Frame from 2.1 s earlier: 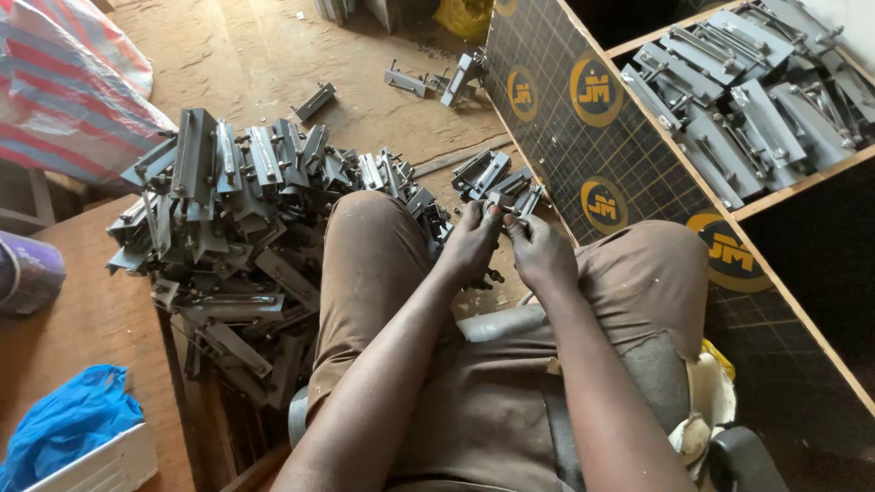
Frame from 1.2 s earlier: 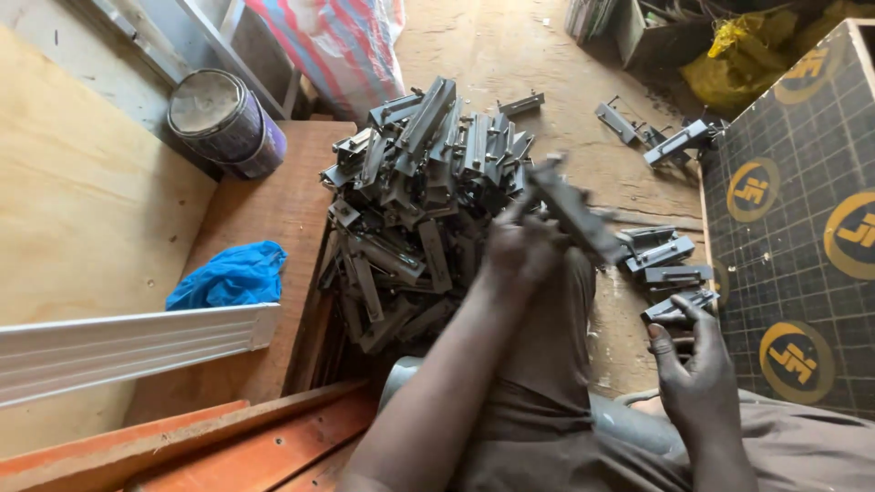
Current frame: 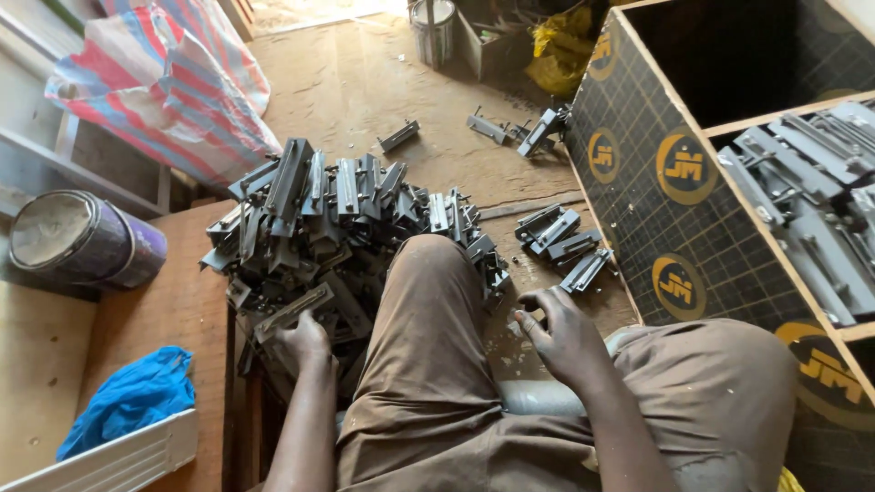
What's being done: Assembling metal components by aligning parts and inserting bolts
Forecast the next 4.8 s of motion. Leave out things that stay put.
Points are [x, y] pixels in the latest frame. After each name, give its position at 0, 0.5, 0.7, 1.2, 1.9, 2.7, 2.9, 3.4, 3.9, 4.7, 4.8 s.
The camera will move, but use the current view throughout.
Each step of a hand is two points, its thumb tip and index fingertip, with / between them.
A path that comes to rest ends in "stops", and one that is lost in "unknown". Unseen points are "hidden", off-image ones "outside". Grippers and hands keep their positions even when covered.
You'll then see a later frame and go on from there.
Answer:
gray metal angle bracket with bolts: [581, 271] [581, 271] [581, 271] [581, 271] [581, 271] [576, 276] [576, 267] [583, 268] [618, 149] [580, 180] [583, 177]
left hand: [307, 310]/[279, 324] [344, 262]/[347, 260] [347, 244]/[353, 240] [533, 209]/[537, 208] [567, 186]/[559, 191] [571, 189]/[565, 196] [570, 193]/[567, 202] [540, 166]/[539, 173] [542, 150]/[559, 172] [573, 138]/[563, 154] [577, 130]/[574, 154]
right hand: [519, 314]/[520, 300] [528, 323]/[526, 310] [526, 320]/[526, 308] [528, 305]/[526, 297] [565, 288]/[565, 293] [567, 280]/[573, 282] [563, 268]/[563, 268] [575, 265]/[570, 269] [647, 144]/[631, 167] [590, 179]/[588, 174] [581, 174]/[583, 168]

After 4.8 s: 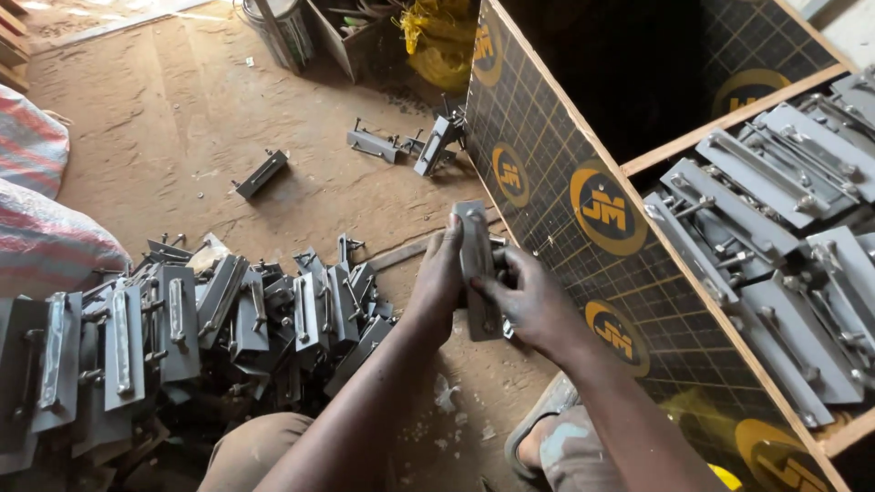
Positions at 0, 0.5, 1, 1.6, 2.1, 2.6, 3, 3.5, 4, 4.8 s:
gray metal angle bracket with bolts: [477, 271] [440, 259] [437, 254] [445, 255] [439, 255] [450, 265] [451, 268] [453, 267] [457, 271] [461, 273]
left hand: [456, 212]/[463, 228] [424, 189]/[451, 232] [417, 200]/[444, 223] [449, 206]/[452, 228] [442, 198]/[452, 221] [454, 209]/[467, 236] [459, 213]/[472, 243] [459, 216]/[471, 243] stops
right hand: [470, 280]/[474, 264] [487, 270]/[480, 256] [500, 253]/[499, 257] [476, 265]/[476, 244] [467, 268]/[467, 256] [471, 278]/[476, 252] [476, 275]/[472, 260] [477, 274]/[480, 262] [472, 277]/[481, 269] [462, 292]/[475, 269]

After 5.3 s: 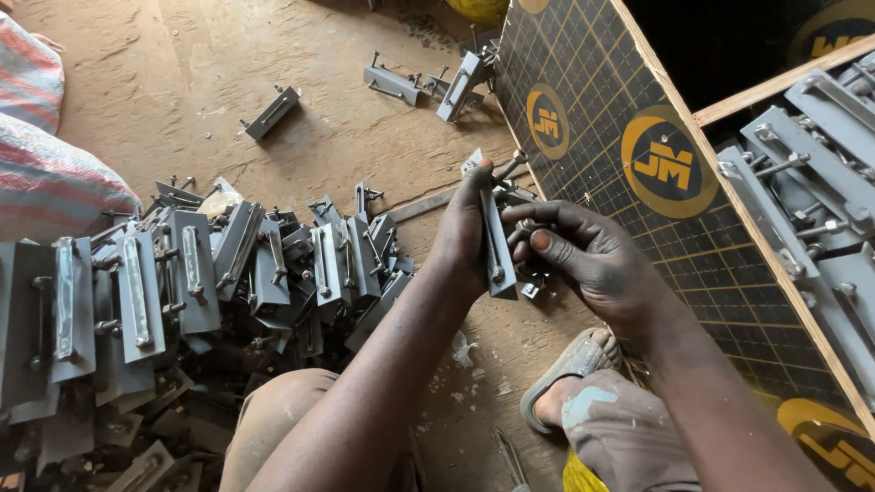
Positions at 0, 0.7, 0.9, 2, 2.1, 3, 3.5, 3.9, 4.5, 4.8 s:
gray metal angle bracket with bolts: [494, 227] [498, 231] [495, 228] [506, 229] [518, 234] [533, 250] [534, 252] [528, 257] stops
left hand: [496, 162]/[511, 195] [505, 173]/[513, 199] [500, 175]/[509, 198] [485, 170]/[523, 197] [491, 177]/[523, 196] [522, 181]/[550, 212] [520, 181]/[579, 226] [537, 183]/[581, 235] [533, 182]/[589, 237] [530, 179]/[582, 241]
right hand: [528, 234]/[514, 221] [514, 248]/[526, 237] [516, 237]/[517, 230] [540, 209]/[540, 217] [582, 177]/[575, 189] [582, 184]/[579, 194] [573, 198]/[574, 157] [584, 193]/[568, 173] [579, 202]/[592, 184] [576, 196]/[571, 174]

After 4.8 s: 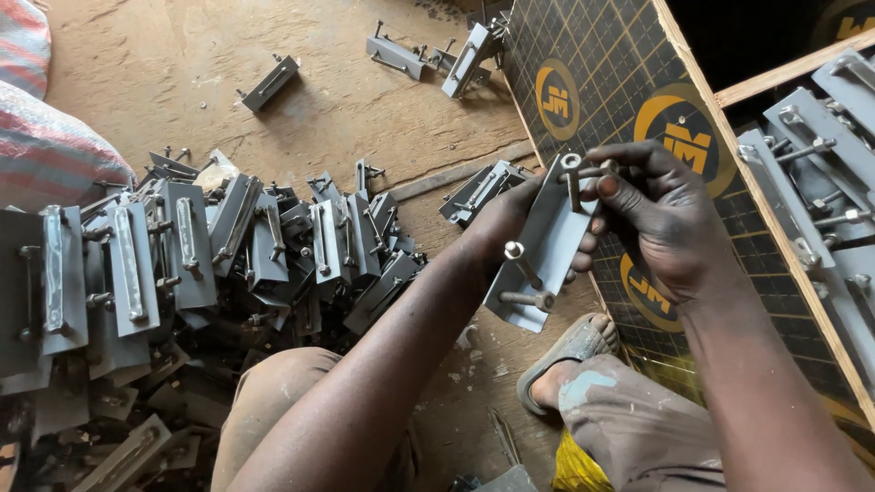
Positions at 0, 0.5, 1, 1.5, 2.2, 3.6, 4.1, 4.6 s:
left hand: [547, 162]/[599, 229] [552, 166]/[606, 222] [555, 173]/[604, 215] [549, 174]/[595, 228] [550, 170]/[603, 225] [537, 173]/[592, 203] [549, 171]/[597, 204] [548, 172]/[600, 212]
right hand: [599, 182]/[594, 158] [600, 179]/[616, 174] [595, 191]/[606, 173] [592, 187]/[580, 167] [591, 173]/[613, 180] [589, 181]/[581, 161] [590, 178]/[595, 170] [588, 174]/[613, 185]

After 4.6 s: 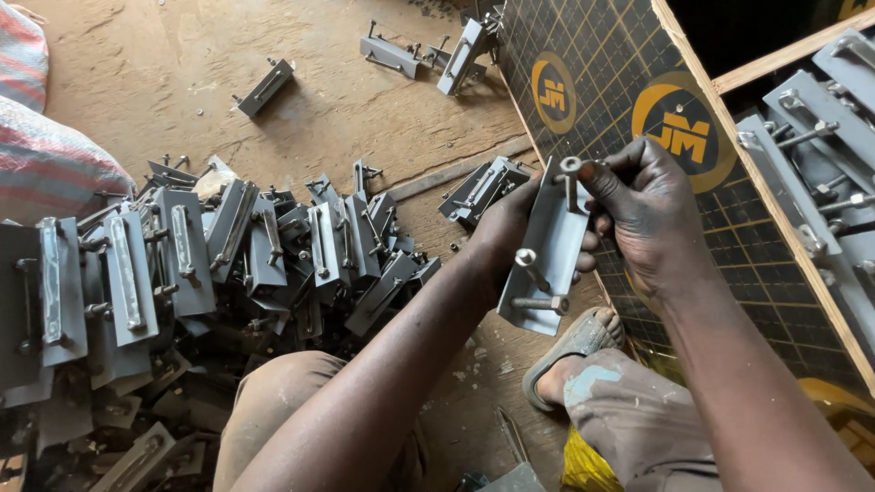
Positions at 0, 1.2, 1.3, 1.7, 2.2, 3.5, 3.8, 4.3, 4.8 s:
left hand: [544, 166]/[598, 205] [542, 166]/[600, 203] [535, 168]/[593, 195] [534, 164]/[594, 202] [540, 165]/[595, 197] [547, 173]/[588, 209] [546, 170]/[589, 211] [546, 175]/[580, 209] [552, 175]/[584, 218]
right hand: [583, 167]/[609, 177] [579, 170]/[603, 168] [584, 177]/[593, 139] [585, 182]/[580, 154] [581, 178]/[586, 166] [570, 197]/[586, 164] [573, 193]/[598, 180] [574, 188]/[571, 154] [579, 186]/[559, 172]

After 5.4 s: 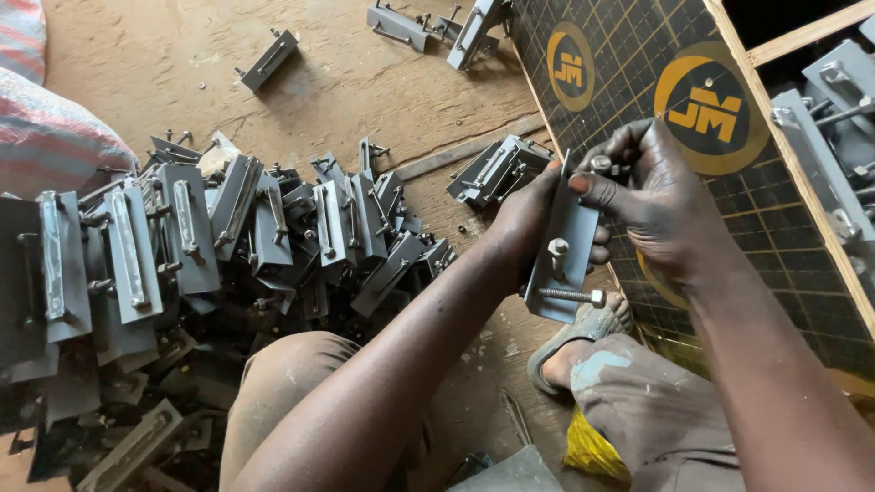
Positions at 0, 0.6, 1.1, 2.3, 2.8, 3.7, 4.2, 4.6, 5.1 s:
gray metal angle bracket with bolts: [563, 239] [562, 240] [560, 241] [562, 242] [563, 245] [564, 246] [568, 242] [548, 224] [537, 211]
left hand: [560, 157]/[601, 194] [565, 155]/[597, 196] [561, 156]/[591, 196] [552, 164]/[600, 210] [558, 166]/[598, 210] [564, 160]/[600, 192] [558, 160]/[598, 210] [511, 158]/[540, 181] [490, 158]/[529, 182]
right hand: [577, 183]/[611, 158] [602, 167]/[574, 151] [598, 171]/[571, 152] [566, 189]/[587, 158] [580, 183]/[578, 152] [574, 184]/[582, 150] [571, 171]/[587, 156] [553, 219]/[531, 201] [542, 237]/[521, 220]

